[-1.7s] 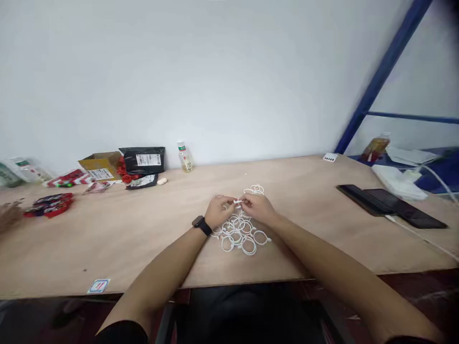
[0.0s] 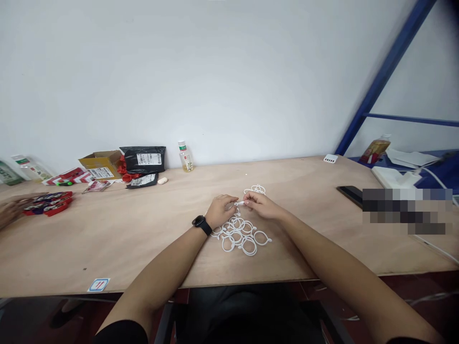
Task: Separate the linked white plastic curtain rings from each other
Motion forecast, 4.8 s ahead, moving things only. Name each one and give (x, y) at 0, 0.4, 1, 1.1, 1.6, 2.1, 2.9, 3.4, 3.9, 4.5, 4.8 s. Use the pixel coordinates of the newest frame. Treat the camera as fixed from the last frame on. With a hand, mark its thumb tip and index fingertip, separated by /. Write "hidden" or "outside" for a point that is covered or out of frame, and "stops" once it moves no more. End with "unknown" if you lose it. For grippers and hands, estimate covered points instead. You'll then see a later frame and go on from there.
white plastic curtain ring: (240, 204) (240, 204) (236, 206) (241, 197) (249, 193) hidden hidden hidden hidden hidden hidden
white plastic curtain ring: hidden hidden hidden hidden (237, 214) (241, 203) (240, 203) (241, 203) (241, 204) (245, 204) (252, 199)
left hand: (237, 206)/(240, 200) (236, 204)/(239, 199) (231, 203)/(238, 200) (233, 203)/(237, 191) (242, 215)/(240, 214) (239, 209)/(242, 202) (239, 207)/(241, 202) (239, 208)/(242, 201) (240, 209)/(243, 201) (242, 214)/(248, 206) (231, 200)/(235, 198)
right hand: (244, 202)/(245, 204) (243, 201)/(242, 203) (239, 207)/(239, 209) (243, 201)/(242, 202) (249, 198)/(245, 194) (246, 199)/(242, 201) (244, 202)/(239, 200) (244, 201)/(241, 203) (245, 199)/(244, 205) (250, 201)/(246, 205) (254, 193)/(246, 188)

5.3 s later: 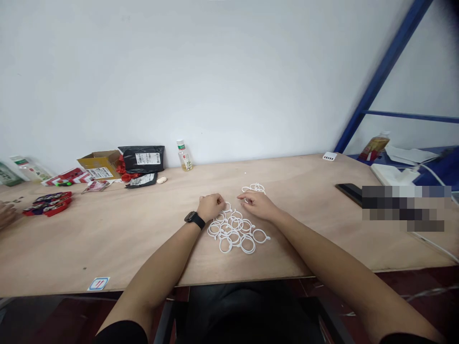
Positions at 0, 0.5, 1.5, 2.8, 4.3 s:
white plastic curtain ring: (226, 206) (232, 201) (238, 204) (246, 196) hidden
white plastic curtain ring: hidden hidden hidden (237, 216) (250, 194)
left hand: (224, 202)/(223, 205) (231, 200)/(233, 198) (235, 201)/(231, 204) (239, 208)/(235, 201) (221, 212)/(226, 210)
right hand: (243, 202)/(236, 198) (238, 202)/(236, 206) (241, 202)/(237, 203) (251, 194)/(243, 191) (253, 197)/(244, 186)

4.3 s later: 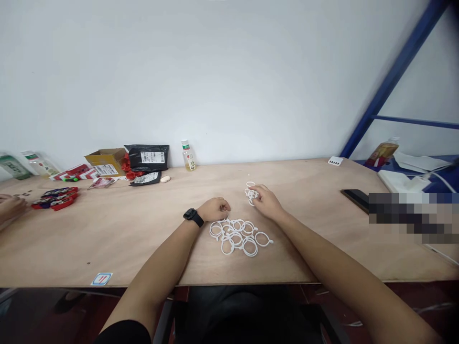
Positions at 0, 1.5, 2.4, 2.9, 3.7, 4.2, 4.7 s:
left hand: (223, 213)/(229, 212) (239, 209)/(241, 209) (234, 200)/(232, 201) (235, 198)/(238, 196) (241, 203)/(244, 201) (236, 205)/(239, 205) (233, 205)/(241, 196)
right hand: (256, 199)/(247, 188) (247, 206)/(239, 205) (240, 209)/(235, 201) (244, 202)/(237, 198) (242, 201)/(241, 206) (239, 205)/(241, 211) (244, 202)/(241, 206)

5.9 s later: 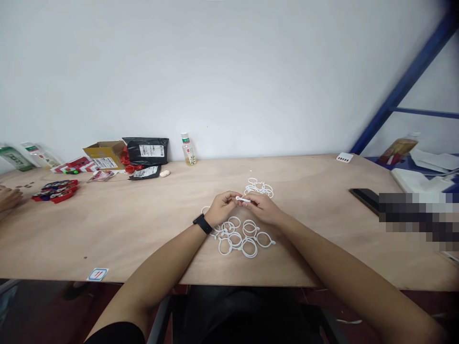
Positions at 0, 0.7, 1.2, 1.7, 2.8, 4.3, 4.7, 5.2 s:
white plastic curtain ring: (242, 200) (239, 203) (253, 196) hidden hidden hidden hidden hidden
white plastic curtain ring: (234, 223) (234, 223) (235, 221) (235, 202) (240, 201) (257, 194) (251, 196) hidden
white plastic curtain ring: (250, 226) (250, 226) (250, 226) (250, 226) (250, 226) (249, 226) (244, 220) (242, 214)
white plastic curtain ring: (250, 230) (250, 230) (250, 230) (250, 230) (250, 230) (249, 230) (244, 223) (241, 217)
left hand: (241, 200)/(242, 197) (236, 202)/(242, 204) (235, 220)/(241, 215) (234, 198)/(235, 199) (239, 198)/(234, 202) (250, 227)/(251, 224) (243, 218)/(242, 219) (239, 210)/(244, 210)
right hand: (243, 201)/(240, 205) (242, 205)/(244, 214) (253, 195)/(252, 195) (246, 198)/(241, 194) (246, 198)/(242, 201) (260, 191)/(251, 184) (254, 191)/(247, 185) (260, 193)/(252, 194)

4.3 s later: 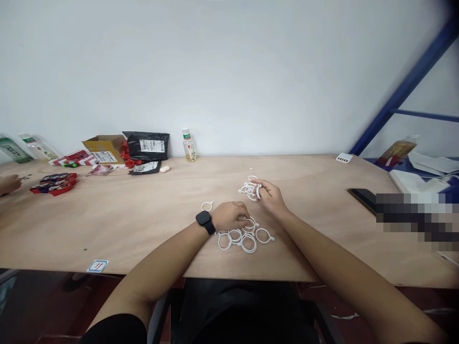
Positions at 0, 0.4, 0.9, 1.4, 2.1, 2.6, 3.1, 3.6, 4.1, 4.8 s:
white plastic curtain ring: (249, 223) (244, 217) (242, 211) (242, 204) (238, 199) (241, 199) (243, 200) (248, 197) hidden hidden
white plastic curtain ring: (249, 226) (244, 220) (241, 214) (239, 208) (234, 202) (238, 202) (238, 203) (238, 206) (235, 198) (247, 195)
left hand: (250, 223)/(250, 221) (243, 215)/(242, 216) (239, 207)/(243, 207) (241, 201)/(241, 201) (237, 194)/(237, 197) (240, 198)/(238, 199) (243, 199)/(240, 202) (242, 201)/(245, 195) (233, 191)/(237, 199) (233, 197)/(230, 194)
right hand: (260, 189)/(251, 182) (255, 189)/(247, 183) (260, 191)/(252, 191) (257, 190)/(247, 188) (254, 189)/(249, 183) (246, 197)/(239, 194) (248, 198)/(240, 196) (255, 194)/(244, 188) (239, 205)/(235, 196) (248, 192)/(244, 187)

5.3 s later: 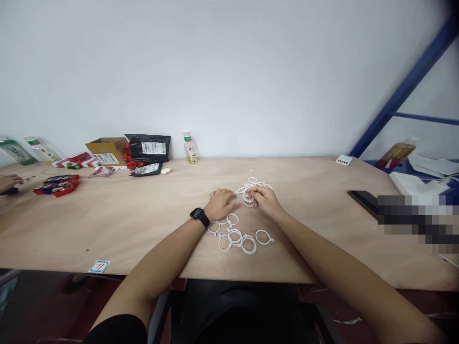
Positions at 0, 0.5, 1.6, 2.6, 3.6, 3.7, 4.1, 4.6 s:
white plastic curtain ring: (263, 237) (262, 237) (243, 202) (246, 203) (246, 198) hidden hidden hidden
white plastic curtain ring: hidden hidden hidden hidden (232, 214) (232, 214) (238, 208) (240, 204)
left hand: (239, 203)/(238, 196) (258, 257)/(267, 237) (245, 206)/(242, 196) (247, 211)/(248, 202) (234, 214)/(238, 212) (234, 213)/(237, 211) (232, 201)/(235, 202) (238, 195)/(240, 204)
right hand: (252, 193)/(246, 192) (261, 191)/(255, 194) (247, 195)/(241, 194) (250, 198)/(245, 197) (252, 193)/(246, 190) (248, 197)/(242, 196) (243, 209)/(236, 205) (243, 204)/(234, 201)

